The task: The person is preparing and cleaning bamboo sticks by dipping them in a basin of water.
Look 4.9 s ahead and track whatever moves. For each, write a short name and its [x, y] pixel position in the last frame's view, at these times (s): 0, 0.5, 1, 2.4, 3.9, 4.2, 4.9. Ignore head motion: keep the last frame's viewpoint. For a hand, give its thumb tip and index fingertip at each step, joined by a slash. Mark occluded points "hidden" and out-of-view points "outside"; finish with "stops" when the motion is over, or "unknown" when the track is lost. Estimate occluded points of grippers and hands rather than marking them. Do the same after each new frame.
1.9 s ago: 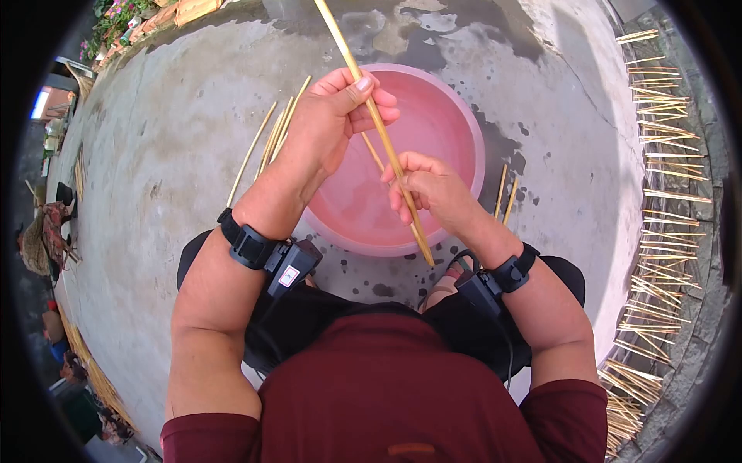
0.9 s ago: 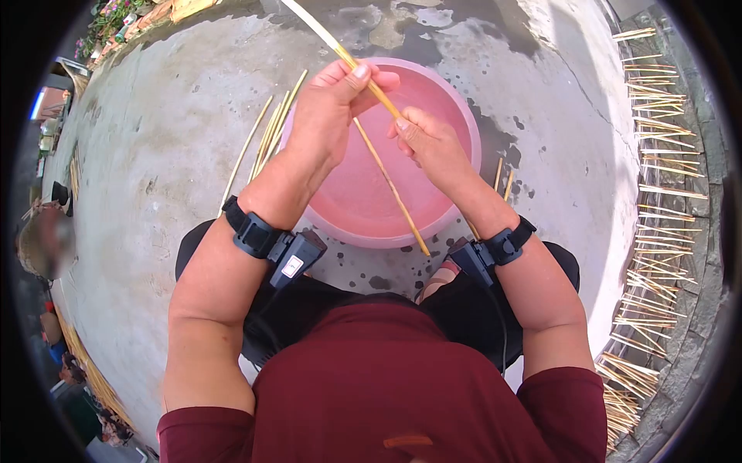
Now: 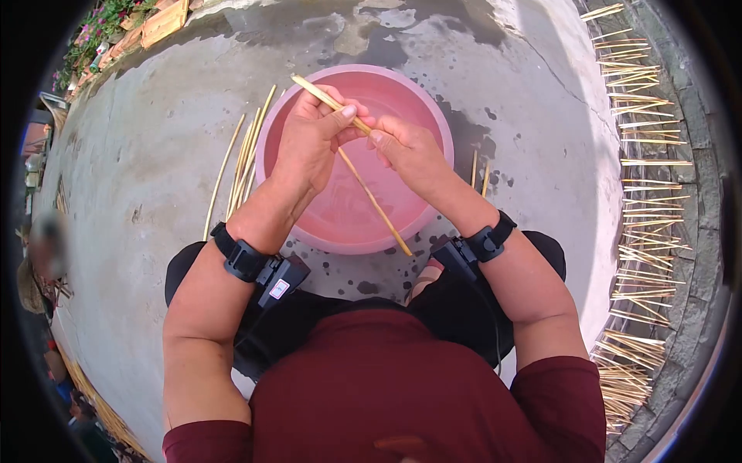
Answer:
bamboo stick with dark tip: [392, 148] [400, 138] [390, 133] [395, 163] [377, 132] [381, 133] [384, 132]
left hand: [345, 104]/[346, 100] [332, 92]/[347, 87] [318, 86]/[337, 88] [323, 106]/[345, 121] [311, 89]/[330, 78] [317, 88]/[337, 78] [307, 79]/[337, 70]
right hand: [374, 135]/[372, 144] [383, 122]/[385, 149] [366, 118]/[368, 136] [376, 132]/[376, 171] [369, 135]/[380, 137] stops

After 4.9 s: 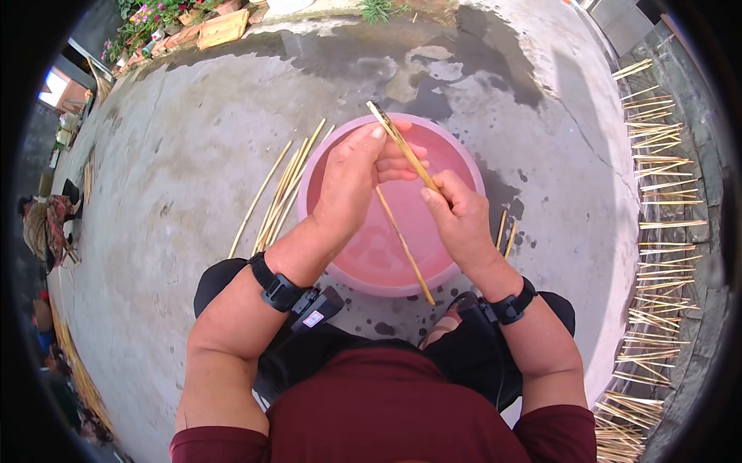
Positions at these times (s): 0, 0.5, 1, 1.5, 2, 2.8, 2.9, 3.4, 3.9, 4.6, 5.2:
bamboo stick with dark tip: [441, 194] [440, 184] [409, 221] [417, 232] [420, 235] [421, 236] [422, 236] [418, 236] [418, 235] [416, 236] [425, 240]
left hand: [385, 136]/[410, 132] [426, 137]/[437, 135] [420, 184]/[428, 191] [430, 195]/[438, 202] [432, 199]/[439, 207] [435, 201]/[441, 210] [436, 202]/[441, 208] [434, 201]/[440, 210] [434, 201]/[441, 209] [434, 201]/[442, 208] [441, 207]/[448, 211]
right hand: [427, 194]/[431, 193] [451, 166]/[437, 160] [453, 171]/[450, 162] [446, 187]/[439, 175] [449, 187]/[439, 180] [449, 189]/[444, 186] [450, 188]/[446, 185] [453, 185]/[443, 185] [450, 185]/[444, 184] [457, 182]/[449, 171] [463, 179]/[449, 176]

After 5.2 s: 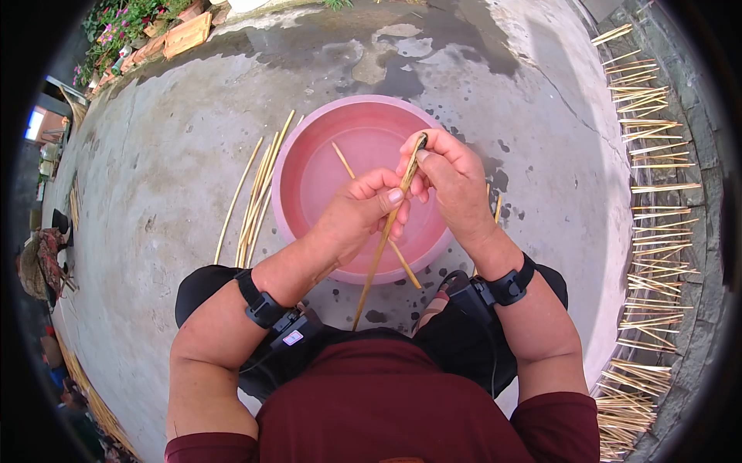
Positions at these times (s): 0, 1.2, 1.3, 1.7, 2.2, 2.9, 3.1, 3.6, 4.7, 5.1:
bamboo stick with dark tip: [387, 227] [379, 217] [377, 212] [359, 205] [383, 206] [364, 206] [369, 207] [373, 209] stops
left hand: [403, 189]/[412, 192] [394, 184]/[392, 182] [388, 178]/[387, 176] [359, 152]/[371, 155] [389, 163]/[391, 164] [370, 160]/[381, 164] [374, 162]/[389, 169] [378, 162]/[393, 170] stops
right hand: [423, 156]/[407, 155] [417, 154]/[419, 159] [415, 159]/[416, 165] [489, 122]/[486, 138] [456, 135]/[456, 138] [432, 120]/[431, 111] [394, 151]/[385, 143] [393, 159]/[382, 146] [392, 162]/[385, 151] [393, 165]/[386, 152]

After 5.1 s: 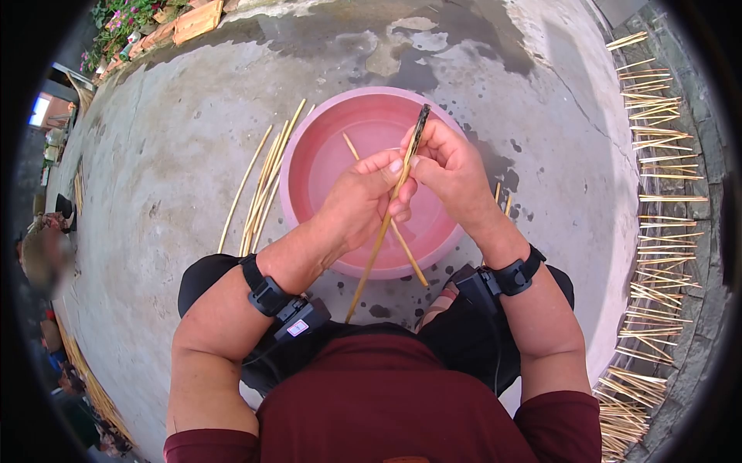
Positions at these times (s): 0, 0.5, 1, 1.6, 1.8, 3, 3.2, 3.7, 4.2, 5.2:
left hand: [400, 159]/[415, 164] [402, 159]/[418, 164] [401, 159]/[419, 163] [410, 166]/[419, 166] [412, 165]/[414, 169] [409, 171]/[407, 171] [414, 172]/[409, 171] [414, 169]/[412, 165] [418, 180]/[412, 174] [418, 182]/[416, 180]
right hand: [413, 161]/[407, 148] [414, 159]/[409, 148] [410, 160]/[409, 150] [419, 151]/[415, 146] [427, 147]/[420, 143] [421, 155]/[414, 154] [424, 150]/[416, 148] [423, 152]/[416, 152] [433, 147]/[422, 154] [436, 146]/[423, 151]

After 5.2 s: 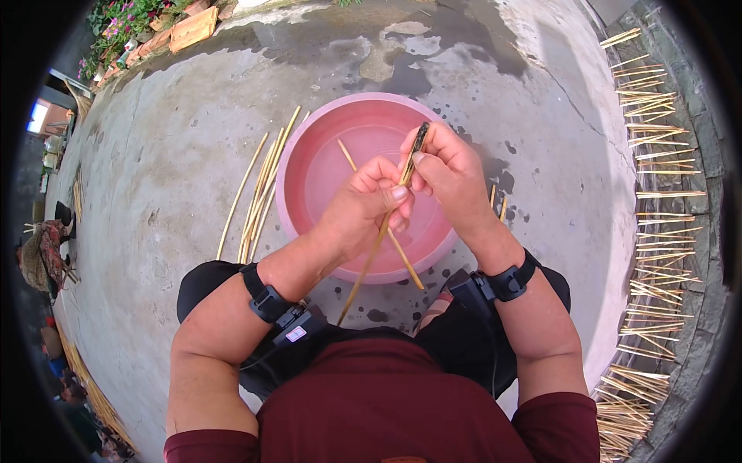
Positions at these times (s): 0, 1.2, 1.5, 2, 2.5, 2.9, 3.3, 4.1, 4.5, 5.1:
bamboo stick with dark tip: [385, 222] [389, 221] [388, 222] [388, 222] [383, 222] [394, 225] [392, 222] [391, 221] [391, 221] [349, 169]
left hand: [405, 187]/[404, 185] [407, 190]/[403, 185] [405, 191]/[402, 184] [409, 192]/[403, 183] [409, 188]/[405, 180] [415, 192]/[411, 184] [410, 189]/[406, 182] [406, 185]/[402, 181] [403, 188]/[398, 184] [351, 117]/[351, 114]
right hand: [422, 151]/[409, 156] [419, 148]/[408, 157] [420, 151]/[407, 162] [423, 143]/[409, 159] [422, 145]/[411, 143] [430, 137]/[415, 150] [422, 144]/[405, 150] [418, 146]/[403, 147] [420, 145]/[406, 152] [418, 138]/[416, 140]

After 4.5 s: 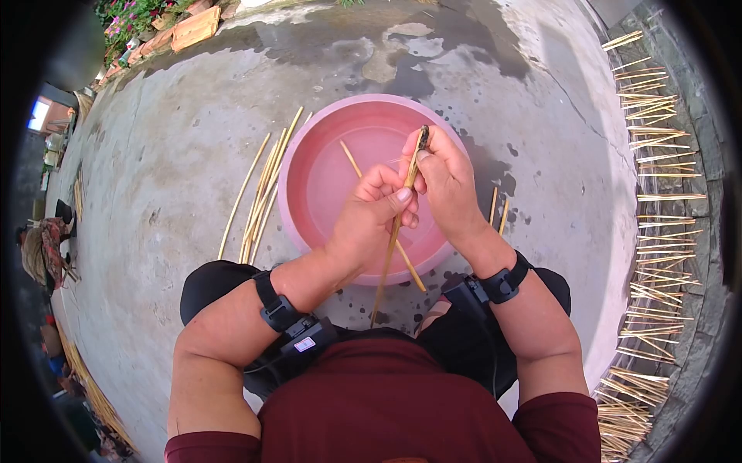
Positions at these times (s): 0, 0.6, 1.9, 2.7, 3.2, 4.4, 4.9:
bamboo stick with dark tip: [397, 225] [355, 180] [303, 202] [275, 177] [312, 193] [331, 222] [331, 222]
yellow bamboo stick: [383, 216] [383, 216] [383, 216] [383, 216] [383, 216] [365, 177] hidden
left hand: [409, 192]/[404, 189] [357, 121]/[358, 117] [330, 179]/[336, 176] [320, 170]/[326, 173] [347, 176]/[353, 180] [358, 137]/[356, 127] [387, 235]/[404, 228]
right hand: [427, 150]/[412, 157] [424, 142]/[421, 144] [368, 181]/[361, 174] [409, 162]/[414, 167] [363, 161]/[363, 167] [406, 168]/[398, 165] [428, 110]/[411, 100]

